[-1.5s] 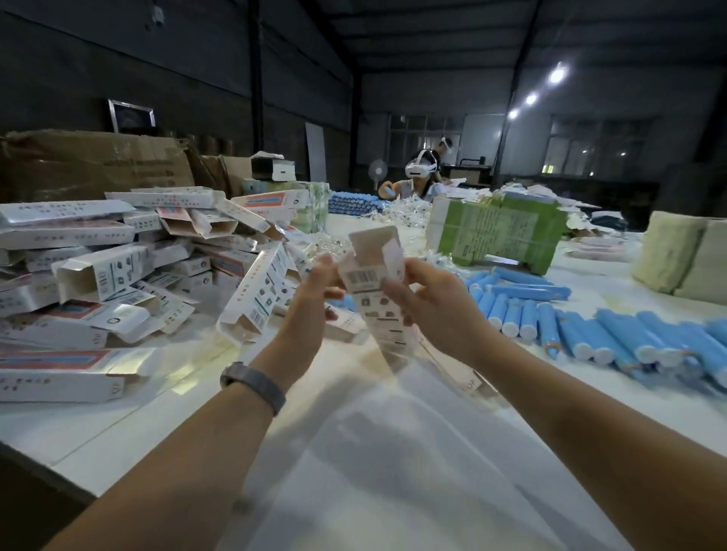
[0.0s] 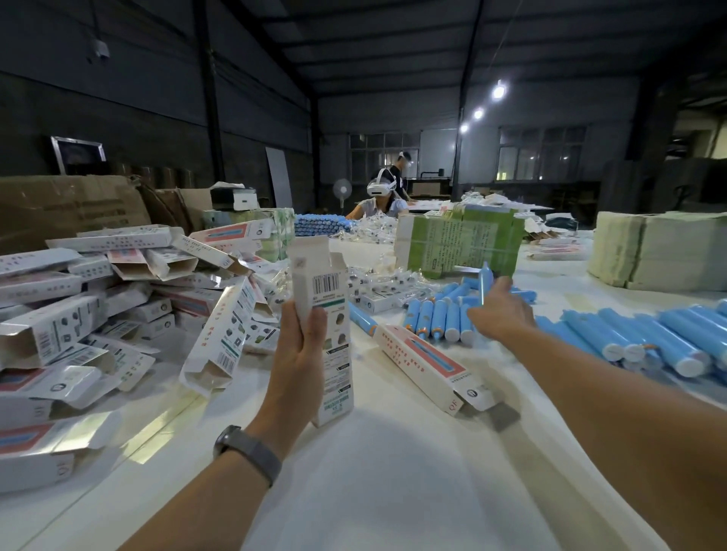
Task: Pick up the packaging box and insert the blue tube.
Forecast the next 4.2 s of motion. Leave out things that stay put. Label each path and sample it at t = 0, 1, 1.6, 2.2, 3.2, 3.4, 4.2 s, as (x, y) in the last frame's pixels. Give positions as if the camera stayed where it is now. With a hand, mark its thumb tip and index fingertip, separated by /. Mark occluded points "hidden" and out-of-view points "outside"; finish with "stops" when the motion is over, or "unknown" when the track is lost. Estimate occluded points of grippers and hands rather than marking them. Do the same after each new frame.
white printed packaging box: (326, 339) (343, 315) (322, 310) (261, 301) (273, 298) (272, 298) (313, 301)
blue tube: (486, 284) (397, 193) (322, 267) hidden hidden hidden hidden
small clear plastic packet: hidden hidden hidden hidden (336, 298) (350, 284) (339, 250)
left hand: (320, 301)/(327, 302) (341, 323)/(332, 310) (327, 313)/(313, 313) (272, 308)/(248, 296) (287, 307)/(263, 290) (285, 304)/(267, 292) (318, 317)/(303, 316)
right hand: (475, 308)/(500, 289) (380, 212)/(435, 129) (333, 258)/(321, 241) (359, 282)/(351, 276) (344, 313)/(339, 315) (350, 292)/(346, 279) (323, 265)/(348, 244)

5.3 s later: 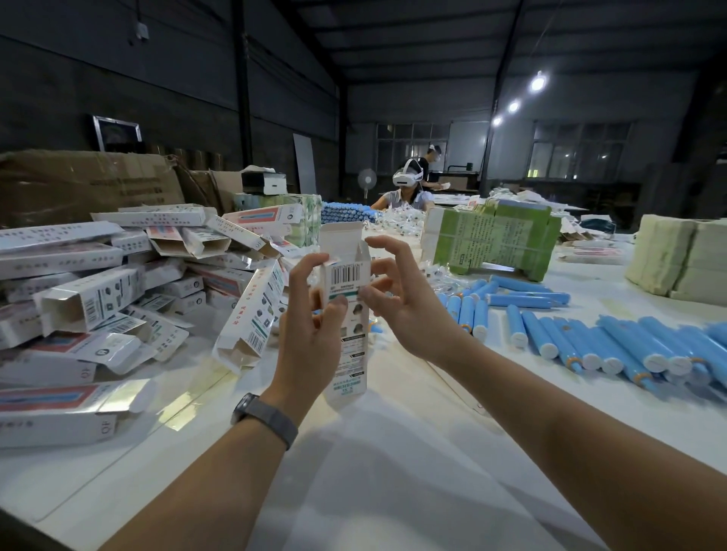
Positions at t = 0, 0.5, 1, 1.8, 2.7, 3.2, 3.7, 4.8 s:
right hand: (357, 284)/(364, 243) (361, 287)/(352, 260) (348, 275)/(352, 258) (343, 259)/(331, 251) (342, 262)/(331, 258) (341, 260)/(328, 254) (338, 252)/(323, 252) (345, 248)/(331, 253)

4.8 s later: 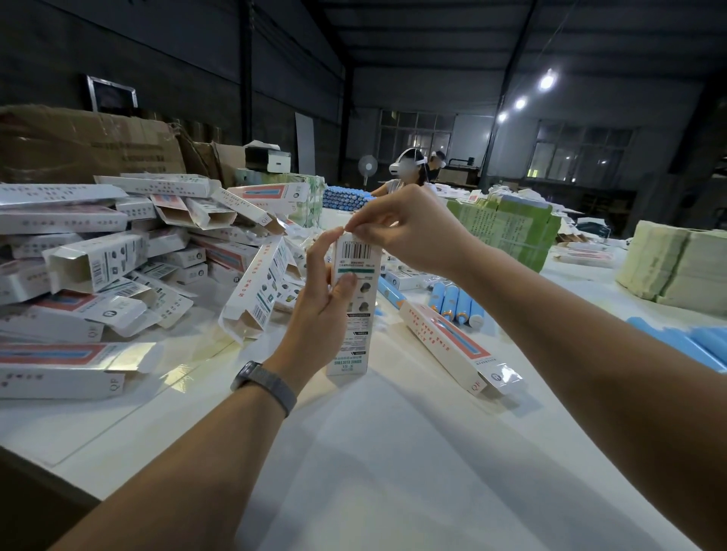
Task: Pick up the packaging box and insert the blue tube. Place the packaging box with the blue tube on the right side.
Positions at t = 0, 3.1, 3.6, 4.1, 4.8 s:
white printed packaging box: (256, 287) (256, 287) (264, 277) (357, 294) (370, 286)

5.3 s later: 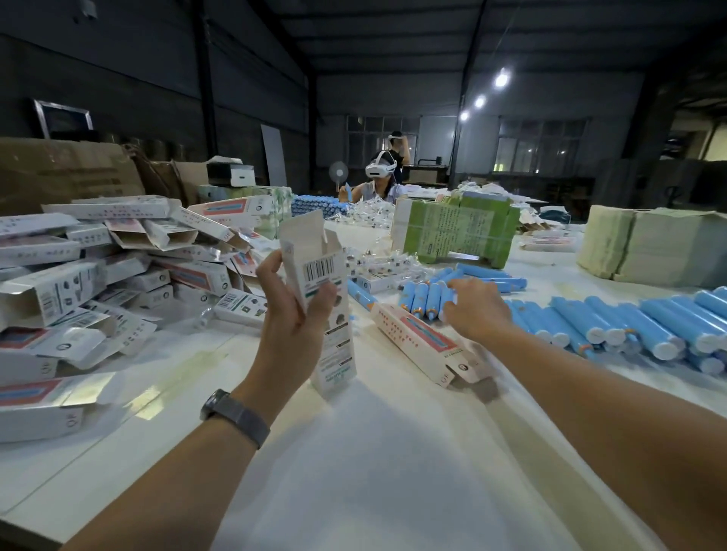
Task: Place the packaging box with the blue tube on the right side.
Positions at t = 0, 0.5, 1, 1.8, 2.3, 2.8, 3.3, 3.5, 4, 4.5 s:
white printed packaging box: (324, 307) (338, 311) (340, 313) (340, 316) (291, 277) (275, 267) (300, 267) (293, 268) (315, 277) (322, 275)
blue tube: (481, 316) (484, 324) (385, 175) (333, 199) (320, 217) (309, 234) (300, 248) (289, 243) hidden hidden
small clear plastic packet: hidden hidden hidden hidden hidden hidden (347, 220) (350, 190) (322, 211) (336, 213)
left hand: (331, 285)/(303, 259) (346, 299)/(327, 281) (352, 296)/(326, 280) (350, 297)/(325, 280) (305, 282)/(273, 270) (291, 277)/(258, 266) (306, 283)/(279, 269) (305, 278)/(277, 268) (329, 291)/(297, 276) (332, 294)/(304, 279)
right hand: (452, 303)/(449, 288) (476, 316)/(482, 305) (377, 163)/(376, 174) (319, 197)/(332, 125) (317, 220)/(312, 228) (346, 303)/(325, 280) (338, 240)/(345, 203) (338, 214)/(355, 164) (315, 228)/(321, 197) (327, 225)/(333, 203)

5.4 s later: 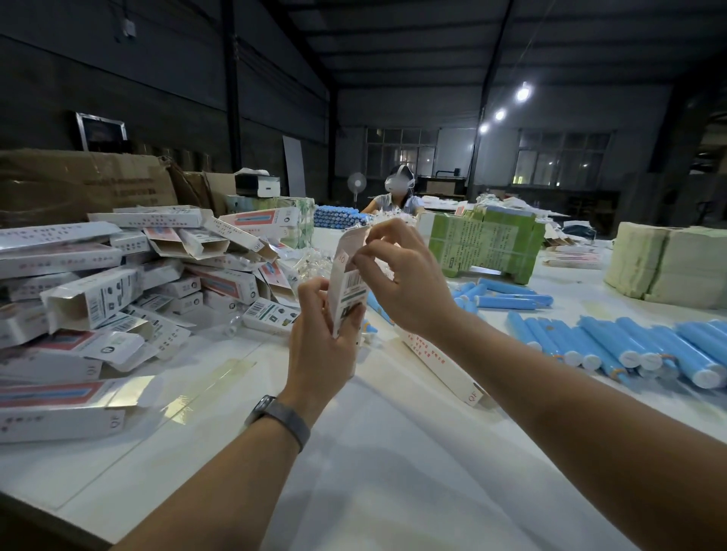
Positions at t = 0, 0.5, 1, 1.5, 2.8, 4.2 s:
white printed packaging box: (348, 286) (344, 308) (350, 319) stops
left hand: (360, 306)/(334, 290) (358, 305)/(327, 270) (334, 286)/(334, 261) (329, 285)/(329, 259) (370, 332)/(325, 254) (368, 329)/(332, 255)
right hand: (357, 258)/(354, 266) (345, 257)/(341, 271) (348, 260)/(356, 241) (339, 265)/(352, 246) (337, 262)/(335, 266) (340, 255)/(334, 259)

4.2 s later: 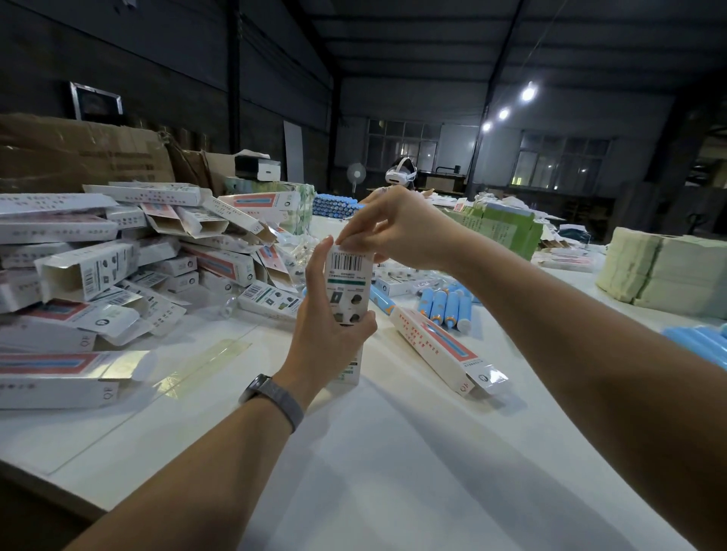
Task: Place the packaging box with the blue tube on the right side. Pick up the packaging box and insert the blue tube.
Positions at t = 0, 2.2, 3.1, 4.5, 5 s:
white printed packaging box: (89, 268) hidden hidden (342, 278) (415, 300)

